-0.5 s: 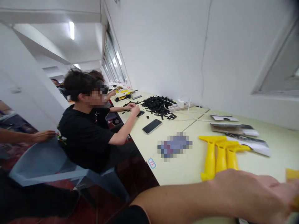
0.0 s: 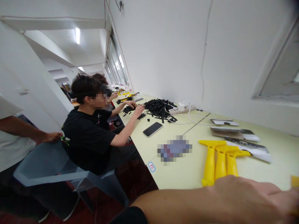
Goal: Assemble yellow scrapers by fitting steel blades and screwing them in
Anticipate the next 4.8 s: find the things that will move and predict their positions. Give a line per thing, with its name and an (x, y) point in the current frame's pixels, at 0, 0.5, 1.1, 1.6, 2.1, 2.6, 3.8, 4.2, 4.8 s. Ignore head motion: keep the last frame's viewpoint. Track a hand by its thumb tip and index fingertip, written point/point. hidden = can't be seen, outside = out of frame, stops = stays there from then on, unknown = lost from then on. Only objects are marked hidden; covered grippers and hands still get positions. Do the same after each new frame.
yellow scraper handle: (295, 190) outside outside outside outside outside (298, 215) outside outside
yellow plastic clamp plate: (296, 182) outside outside outside outside outside outside outside outside

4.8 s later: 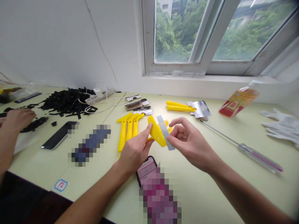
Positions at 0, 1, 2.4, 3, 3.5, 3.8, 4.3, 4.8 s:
yellow scraper handle: (149, 139) (150, 142) (153, 145) (153, 143) (152, 143) (152, 143) (141, 167) (131, 166)
steel scraper blade: (165, 133) (164, 133) (166, 137) (163, 136) (163, 136) (163, 136) (163, 135) (145, 134)
yellow plastic clamp plate: (157, 131) (159, 135) (163, 140) (157, 182) stops
left hand: (152, 141)/(153, 123) (155, 144)/(157, 128) (156, 146)/(161, 132) (157, 146)/(160, 134) (155, 146)/(162, 135) (154, 146)/(161, 135) (154, 143)/(152, 134) (149, 133)/(149, 143)
right hand: (165, 136)/(168, 128) (164, 137)/(164, 133) (163, 139)/(165, 130) (162, 136)/(165, 128) (162, 137)/(164, 128) (161, 136)/(164, 128) (163, 135)/(168, 129) (158, 141)/(165, 132)

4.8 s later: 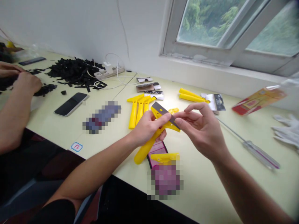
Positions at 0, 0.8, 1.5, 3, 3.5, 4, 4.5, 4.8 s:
yellow scraper handle: (150, 142) (144, 137) (146, 141) (155, 147) (153, 150) (152, 150) (152, 146) (159, 135)
steel scraper blade: (167, 115) (154, 107) (157, 110) (169, 120) (167, 118) (166, 117) (166, 113) (167, 107)
yellow plastic clamp plate: (165, 158) (169, 161) (193, 124) (172, 114) (166, 120) (165, 120) (165, 117) (167, 111)
left hand: (172, 115)/(168, 124) (159, 105)/(153, 111) (160, 107)/(156, 114) (166, 127)/(162, 128) (165, 126)/(163, 128) (169, 123)/(170, 124) (168, 119)/(174, 116) (172, 117)/(171, 121)
right hand: (180, 124)/(188, 116) (177, 157)/(173, 151) (189, 133)/(188, 130) (177, 116)/(173, 112) (174, 121)/(168, 117) (171, 122)/(170, 124) (169, 120)/(170, 112) (174, 119)/(175, 106)

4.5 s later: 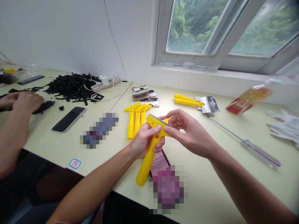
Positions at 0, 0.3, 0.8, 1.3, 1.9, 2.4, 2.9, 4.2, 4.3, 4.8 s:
yellow scraper handle: (149, 156) (154, 144) (139, 139) (139, 150) (141, 153) (140, 151) (139, 153) (147, 127) (145, 125) (145, 135)
steel scraper blade: (160, 121) (160, 115) (152, 111) (164, 130) (166, 132) (160, 127) (164, 133) (160, 121) (154, 118) (155, 111)
yellow plastic clamp plate: (158, 125) (159, 120) (151, 116) (160, 132) (163, 135) (158, 133) (160, 136) (157, 121) (151, 119) (153, 117)
small silver screw: hidden hidden (190, 142) (181, 139) (167, 133) (162, 132) (156, 131) hidden hidden (148, 116)
left hand: (162, 127)/(168, 123) (166, 124)/(166, 128) (153, 115)/(150, 121) (163, 133)/(158, 137) (168, 138)/(162, 141) (161, 132)/(163, 135) (165, 136)/(159, 140) (154, 130)/(156, 117) (154, 128)/(154, 119) (158, 128)/(156, 129)
right hand: (164, 128)/(164, 120) (167, 127)/(167, 113) (195, 141)/(191, 140) (190, 143)/(190, 146) (171, 133)/(173, 132) (159, 129)/(161, 127) (157, 130)/(157, 119) (193, 121)/(189, 121) (193, 125)/(189, 124) (190, 125)/(185, 124)

